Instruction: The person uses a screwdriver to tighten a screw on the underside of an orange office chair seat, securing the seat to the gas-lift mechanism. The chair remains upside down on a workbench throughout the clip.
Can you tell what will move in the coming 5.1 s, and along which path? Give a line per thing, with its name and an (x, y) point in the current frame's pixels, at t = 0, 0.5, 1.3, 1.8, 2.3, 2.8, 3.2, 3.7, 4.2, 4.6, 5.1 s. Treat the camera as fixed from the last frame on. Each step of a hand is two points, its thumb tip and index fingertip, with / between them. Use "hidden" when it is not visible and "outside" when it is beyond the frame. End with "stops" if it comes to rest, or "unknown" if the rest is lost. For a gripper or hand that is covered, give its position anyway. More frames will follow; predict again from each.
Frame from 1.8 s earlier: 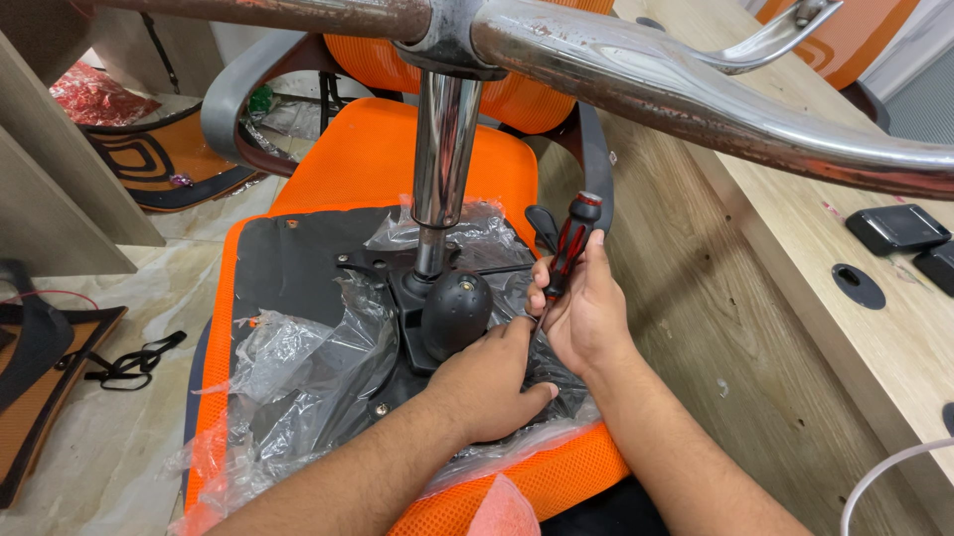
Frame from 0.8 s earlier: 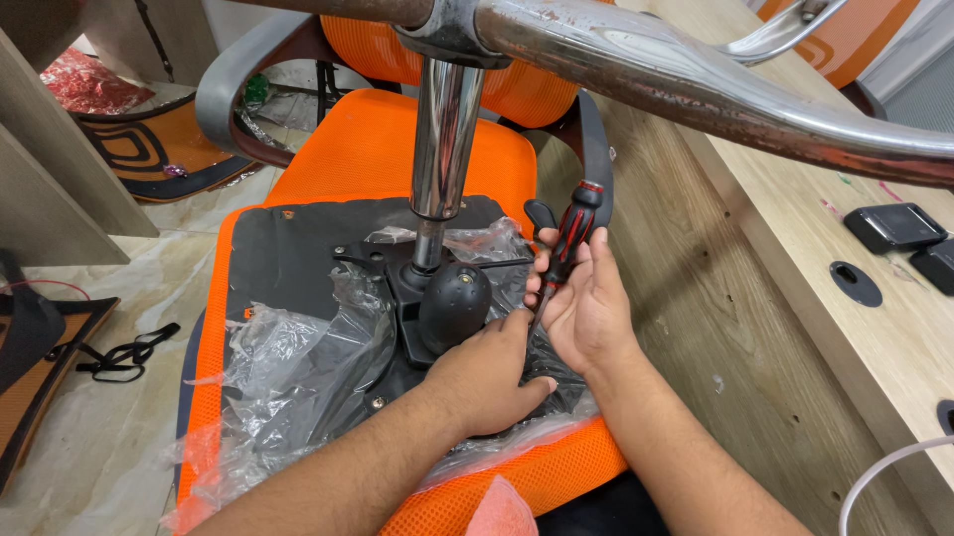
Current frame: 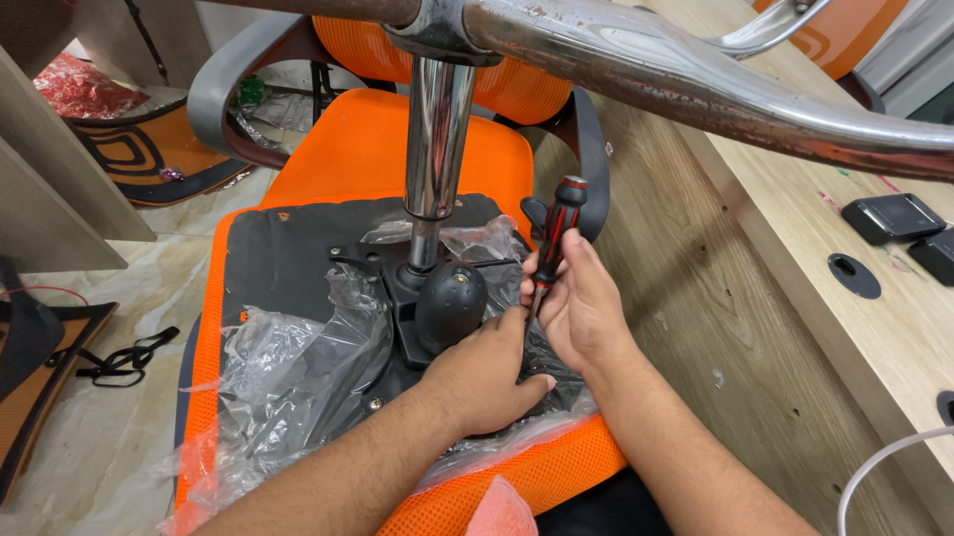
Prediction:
right hand: (579, 235)/(552, 242) (581, 238)/(542, 239) (550, 245)/(535, 240) (573, 243)/(541, 241) (554, 251)/(534, 241) (570, 243)/(535, 244) (578, 243)/(542, 248) (573, 233)/(556, 241) (553, 245)/(547, 247) (562, 243)/(548, 239) (576, 244)/(541, 244)

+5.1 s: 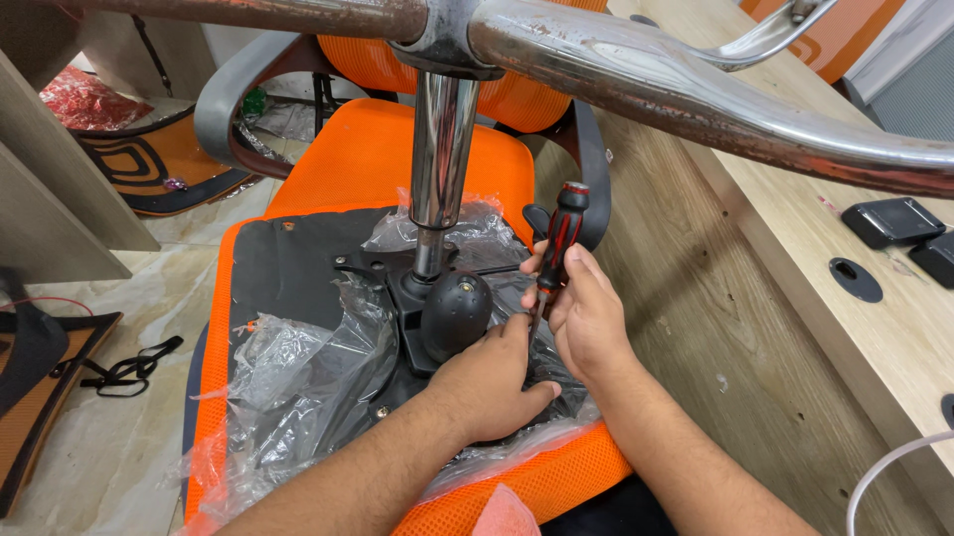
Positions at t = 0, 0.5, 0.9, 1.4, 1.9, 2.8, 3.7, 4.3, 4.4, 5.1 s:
red and black screwdriver: (559, 247) (561, 247) (561, 248) (566, 249) (575, 253) (571, 251) (561, 245) (565, 249) (571, 248) (665, 219)
left hand: (554, 394)/(519, 332) (554, 395)/(521, 336) (552, 396)/(522, 329) (547, 396)/(521, 345) (547, 396)/(519, 348) (543, 394)/(514, 362) (528, 394)/(504, 367) (507, 389)/(505, 363) (500, 388)/(505, 361) (493, 389)/(499, 370)
right hand: (578, 252)/(543, 252) (583, 248)/(546, 248) (589, 246)/(557, 251) (592, 246)/(550, 244) (609, 238)/(559, 252) (576, 245)/(547, 258) (584, 241)/(540, 249) (581, 254)/(543, 262) (597, 243)/(545, 261) (630, 232)/(643, 225)

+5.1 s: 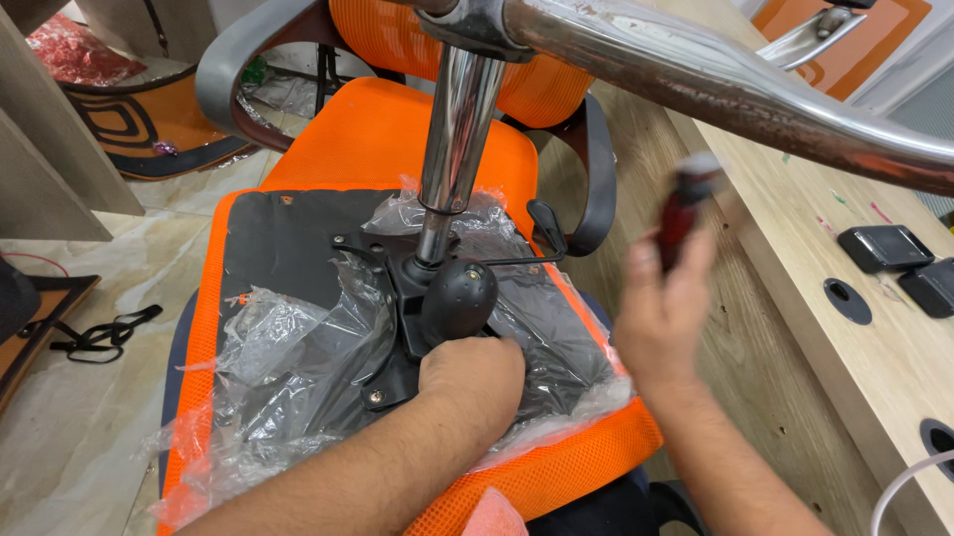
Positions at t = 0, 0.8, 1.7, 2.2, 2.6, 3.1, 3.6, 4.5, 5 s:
red and black screwdriver: (675, 228) (532, 285) (588, 268) (589, 265) (597, 269) (601, 286) (570, 267) (598, 269) (590, 271)
left hand: (489, 389)/(496, 370) (501, 384)/(513, 363) (505, 373)/(508, 358) (501, 379)/(506, 357) stops
right hand: (639, 239)/(652, 233) (549, 300)/(541, 315) (578, 295)/(562, 272) (569, 295)/(562, 269) (550, 291)/(567, 275) (546, 295)/(565, 282) (545, 303)/(545, 282) (557, 292)/(556, 279) (554, 293)/(554, 288)

